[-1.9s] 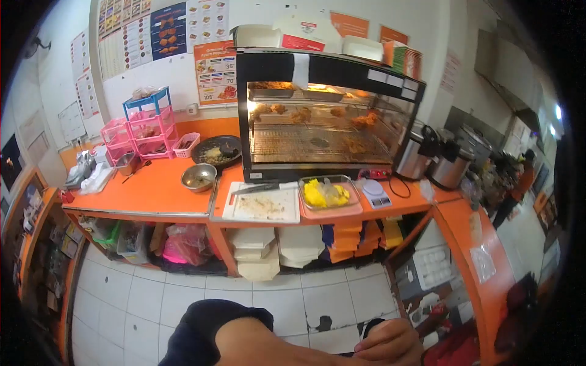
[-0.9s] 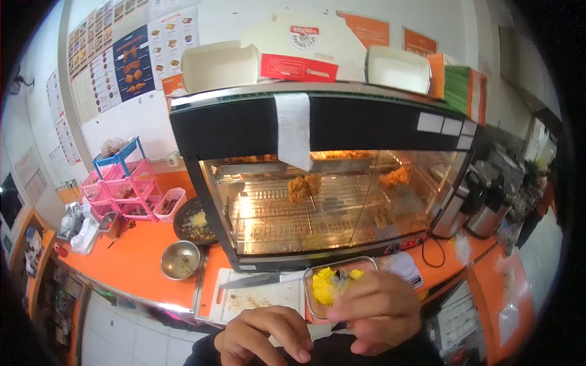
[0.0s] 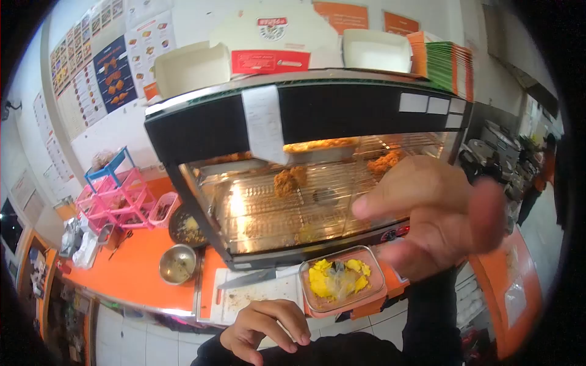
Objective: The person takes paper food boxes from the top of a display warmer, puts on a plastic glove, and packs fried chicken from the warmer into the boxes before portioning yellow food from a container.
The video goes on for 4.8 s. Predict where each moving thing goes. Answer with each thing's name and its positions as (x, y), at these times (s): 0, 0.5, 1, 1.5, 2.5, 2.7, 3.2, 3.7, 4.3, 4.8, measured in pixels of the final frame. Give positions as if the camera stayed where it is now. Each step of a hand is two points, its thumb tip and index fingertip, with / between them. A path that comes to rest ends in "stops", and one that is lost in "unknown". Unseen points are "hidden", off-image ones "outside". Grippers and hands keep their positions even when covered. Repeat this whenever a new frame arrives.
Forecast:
green, orange and white paper food box: (443, 42) (443, 42) (443, 42) (449, 44) (501, 32) (492, 89) (359, 271) (331, 300) (268, 324) (258, 329)
left hand: (254, 365)/(293, 350) (422, 286)/(429, 278) (488, 225)/(483, 205) (471, 75)/(463, 40) (473, 85)/(466, 61) (490, 133)/(508, 107) (355, 276)/(345, 262) (326, 305)/(330, 280) (262, 326)/(272, 305) (250, 329)/(261, 311)
right hand: (378, 257)/(390, 212) (522, 214)/(536, 173) (489, 66)/(492, 52) (458, 40)/(451, 42) (506, 52)/(508, 46) (529, 135)/(531, 130) (407, 237)/(388, 241) (355, 272)/(339, 277) (291, 274)/(276, 275) (280, 270)/(267, 268)

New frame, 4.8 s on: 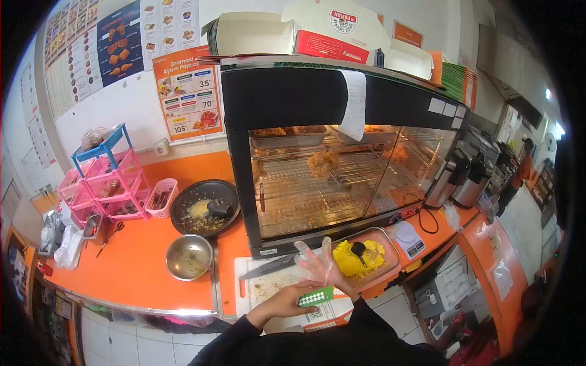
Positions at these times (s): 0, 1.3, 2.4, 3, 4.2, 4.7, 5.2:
green, orange and white paper food box: (320, 309) (229, 310) (243, 277) (261, 277) (199, 290) (211, 285) (211, 285)
piece of fried chicken: (257, 168) (257, 168) (302, 205) (274, 286) (214, 291) stops
sliding glass warmer door: (319, 181) (362, 174) (367, 177) (367, 177) (367, 177) (372, 169) (373, 162)
left hand: (316, 310)/(325, 289) (217, 310)/(227, 308) (230, 281)/(238, 276) (247, 282)/(257, 278) (193, 297)/(188, 297) (180, 303)/(172, 307) (242, 260)/(227, 253)
right hand: (325, 248)/(305, 249) (307, 195)/(313, 192) (315, 213)/(310, 201) (289, 286)/(279, 276) (337, 229)/(333, 231) (340, 219)/(334, 220) (350, 211)/(340, 216)

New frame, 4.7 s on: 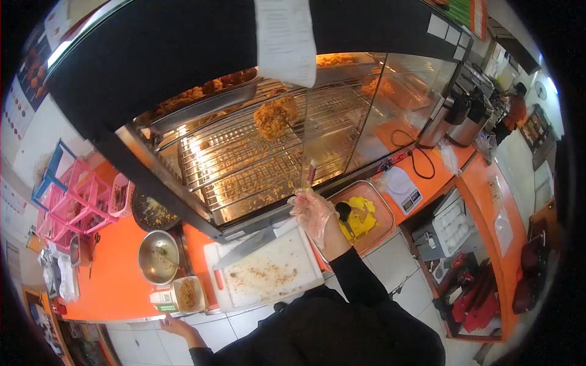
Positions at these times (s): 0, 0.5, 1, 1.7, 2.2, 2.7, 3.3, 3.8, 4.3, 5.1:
sliding glass warmer door: (346, 124) (346, 110) (347, 112) (353, 110) (352, 112) (350, 113) (354, 110) (356, 111) (348, 112) (341, 115)
left hand: (164, 312)/(160, 315) (199, 266)/(182, 261) (220, 260)/(201, 251) (235, 253)/(221, 244) (241, 252)/(230, 243) (318, 141)/(305, 121) (323, 136)/(307, 126) (314, 143)/(302, 132) (298, 157)/(308, 156) (305, 157)/(312, 154)
right hand: (309, 192)/(302, 194) (322, 176)/(310, 185) (320, 168)/(314, 178) (313, 153)/(322, 157) (315, 153)/(323, 156) (316, 155)/(322, 152) (318, 155)/(323, 149) (319, 150)/(324, 149) (318, 152)/(325, 152) (312, 165)/(324, 170)

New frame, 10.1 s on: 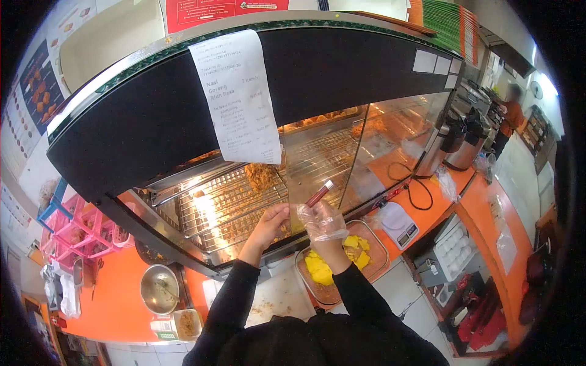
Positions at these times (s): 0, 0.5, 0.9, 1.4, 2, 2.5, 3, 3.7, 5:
left hand: (288, 210)/(297, 208) (285, 211)/(293, 207) (287, 212)/(293, 208) (297, 218)/(292, 203) stops
right hand: (304, 209)/(310, 209) (298, 207)/(309, 208) (298, 206)/(308, 202) (299, 205)/(309, 206) (297, 203)/(308, 206) (298, 205)/(309, 204) (306, 212)/(316, 210) (300, 209)/(308, 207) (310, 218)/(307, 222)

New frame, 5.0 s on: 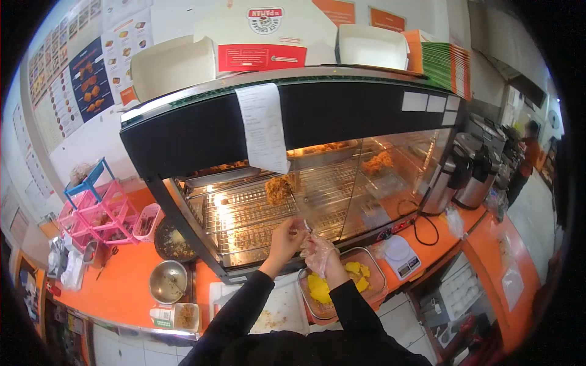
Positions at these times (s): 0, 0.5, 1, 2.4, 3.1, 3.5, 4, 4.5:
green, orange and white paper food box: hidden hidden (469, 56) (451, 52) (435, 40) (497, 55) (446, 207) (404, 242)
left hand: (306, 231)/(301, 221) (305, 233)/(301, 221) (372, 214)/(371, 193) (470, 82)/(446, 64) (440, 69)/(437, 65) (472, 70)/(468, 52) (434, 204)/(430, 205) (402, 251)/(392, 249)
right hand: (314, 234)/(311, 236) (341, 269)/(337, 268) (482, 116)/(482, 110) (445, 46)/(441, 41) (441, 41)/(440, 37) (503, 67)/(503, 64) (456, 200)/(451, 194) (404, 236)/(400, 232)

